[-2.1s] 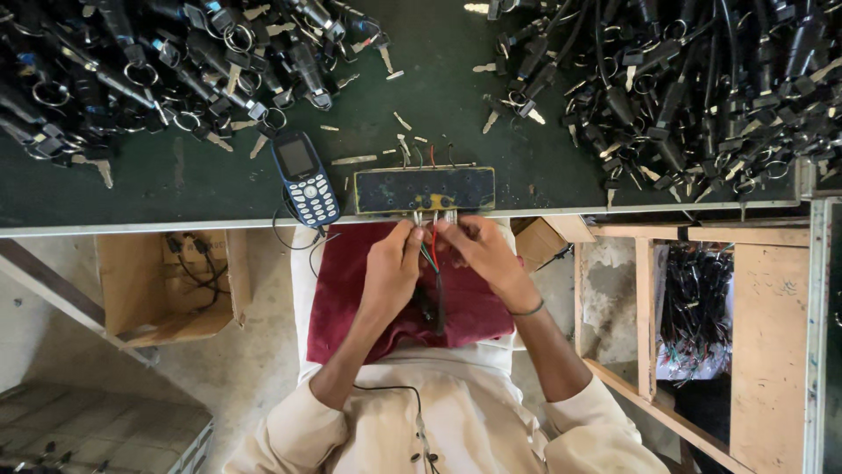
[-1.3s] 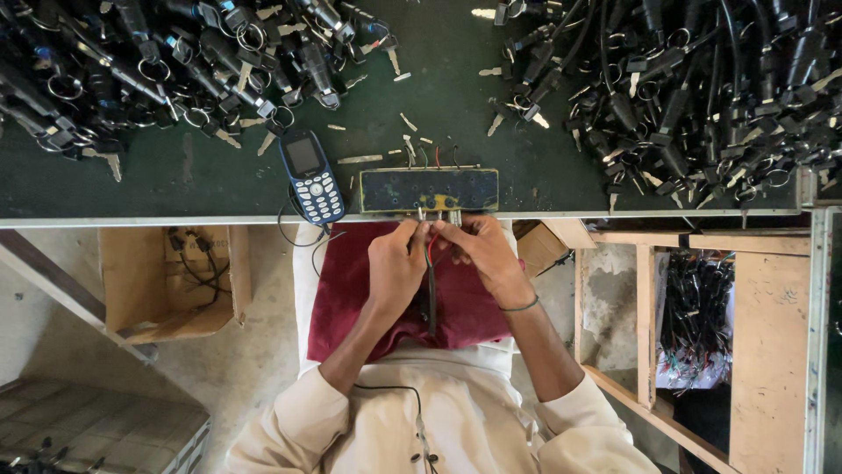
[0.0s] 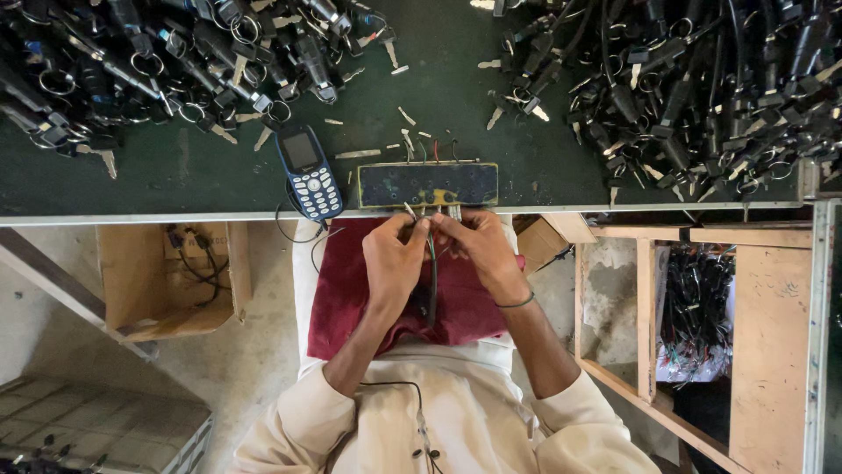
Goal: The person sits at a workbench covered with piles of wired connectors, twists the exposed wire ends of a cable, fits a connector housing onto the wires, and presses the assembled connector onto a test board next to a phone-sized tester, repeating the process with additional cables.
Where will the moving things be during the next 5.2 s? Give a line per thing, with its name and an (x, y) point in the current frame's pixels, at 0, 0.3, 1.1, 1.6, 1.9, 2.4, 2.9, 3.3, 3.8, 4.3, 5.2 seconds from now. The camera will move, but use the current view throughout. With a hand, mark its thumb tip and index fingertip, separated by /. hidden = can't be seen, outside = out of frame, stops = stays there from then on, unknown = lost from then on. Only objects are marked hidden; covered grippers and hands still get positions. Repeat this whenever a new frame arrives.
black ignition switch with cable: (432, 298) (432, 297) (429, 299) (420, 287) (427, 293) (415, 258) (421, 265) (436, 271) (434, 269) (431, 265) (500, 371)
black-headed keys on ring: hidden hidden hidden hidden hidden hidden (514, 290) (548, 273) (766, 225) (560, 247) (548, 344)
left hand: (428, 215)/(426, 224) (415, 222)/(416, 231) (417, 207)/(425, 219) (422, 194)/(433, 210) (423, 193)/(433, 209) (462, 312)/(480, 283) (483, 296)/(487, 272) (518, 300)/(516, 271) (511, 295)/(508, 263) (484, 284)/(482, 255) (513, 390)/(538, 385)
right hand: (434, 212)/(432, 224) (431, 211)/(430, 224) (432, 284)/(399, 273) (435, 300)/(421, 284) (452, 320)/(435, 296) (459, 314)/(449, 295) (500, 295)/(510, 291) (557, 281)/(549, 266) (715, 251)/(712, 231) (544, 238)/(518, 234) (605, 340)/(550, 282)

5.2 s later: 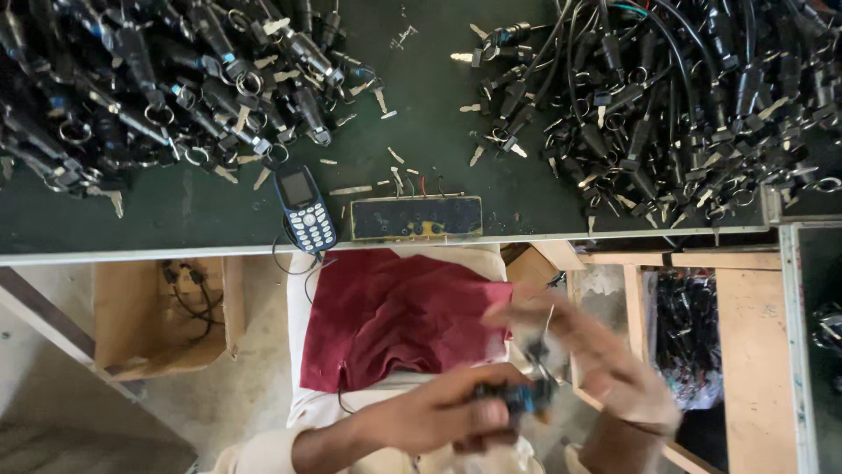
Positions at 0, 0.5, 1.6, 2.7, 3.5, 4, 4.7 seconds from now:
black ignition switch with cable: (493, 398) (191, 24) hidden hidden hidden hidden hidden
black ignition switch with cable: hidden hidden (730, 129) (425, 296) (425, 329) (425, 337) (425, 343)
left hand: (506, 417)/(532, 411) (237, 82)/(215, 2) (408, 321)/(422, 309) (447, 281)/(458, 280) (442, 291)/(446, 309) (447, 295)/(447, 312) (450, 299)/(450, 320)
right hand: (590, 361)/(535, 306) (633, 267)/(618, 244) (809, 40)/(760, 53) (482, 275)/(489, 264) (454, 276)/(447, 282) (457, 276)/(448, 280) (446, 283)/(440, 282)

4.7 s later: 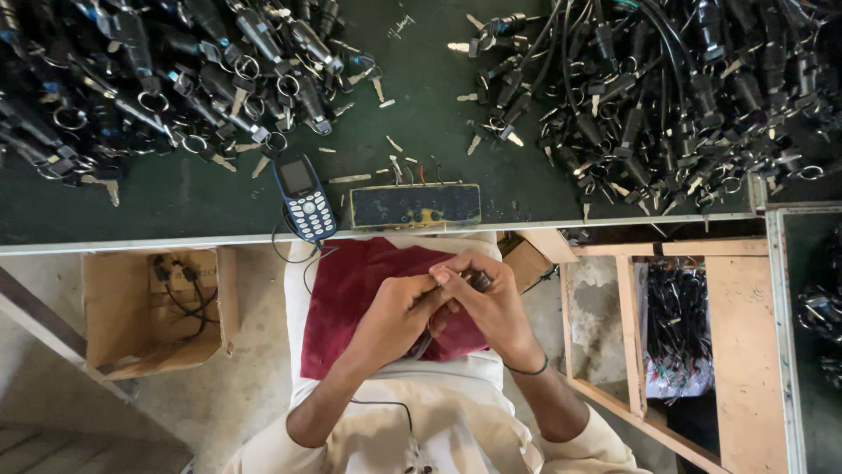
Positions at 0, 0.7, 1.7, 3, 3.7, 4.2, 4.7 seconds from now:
left hand: (448, 288)/(449, 309) (439, 277)/(446, 285) (440, 285)/(437, 296) (432, 235)/(436, 254) (410, 239)/(419, 254) (416, 247)/(420, 265) (423, 248)/(419, 257)
right hand: (444, 272)/(438, 272) (451, 259)/(444, 261) (445, 268)/(447, 276) (471, 252)/(458, 271) (436, 229)/(429, 249) (427, 245)/(422, 250) (431, 244)/(424, 248)

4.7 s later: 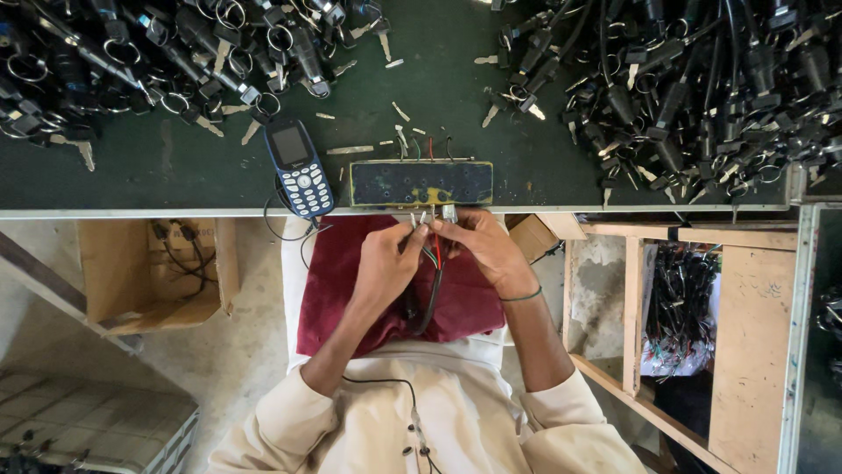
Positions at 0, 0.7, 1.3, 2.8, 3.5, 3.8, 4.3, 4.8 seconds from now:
black ignition switch with cable: (429, 303) (423, 304) (422, 302) (416, 298) (414, 297) (415, 296) (413, 297) (407, 293)
left hand: (426, 225)/(422, 233) (421, 222)/(419, 240) (420, 221)/(422, 240) (423, 211)/(427, 227) (413, 212)/(408, 244) (412, 214)/(405, 245) (413, 206)/(401, 227) (418, 196)/(430, 222)
right hand: (434, 220)/(427, 223) (433, 221)/(426, 224) (434, 215)/(426, 217) (435, 210)/(428, 218) (436, 210)/(429, 212) (435, 210)/(430, 215) (432, 210)/(426, 213) (410, 299)/(381, 284)

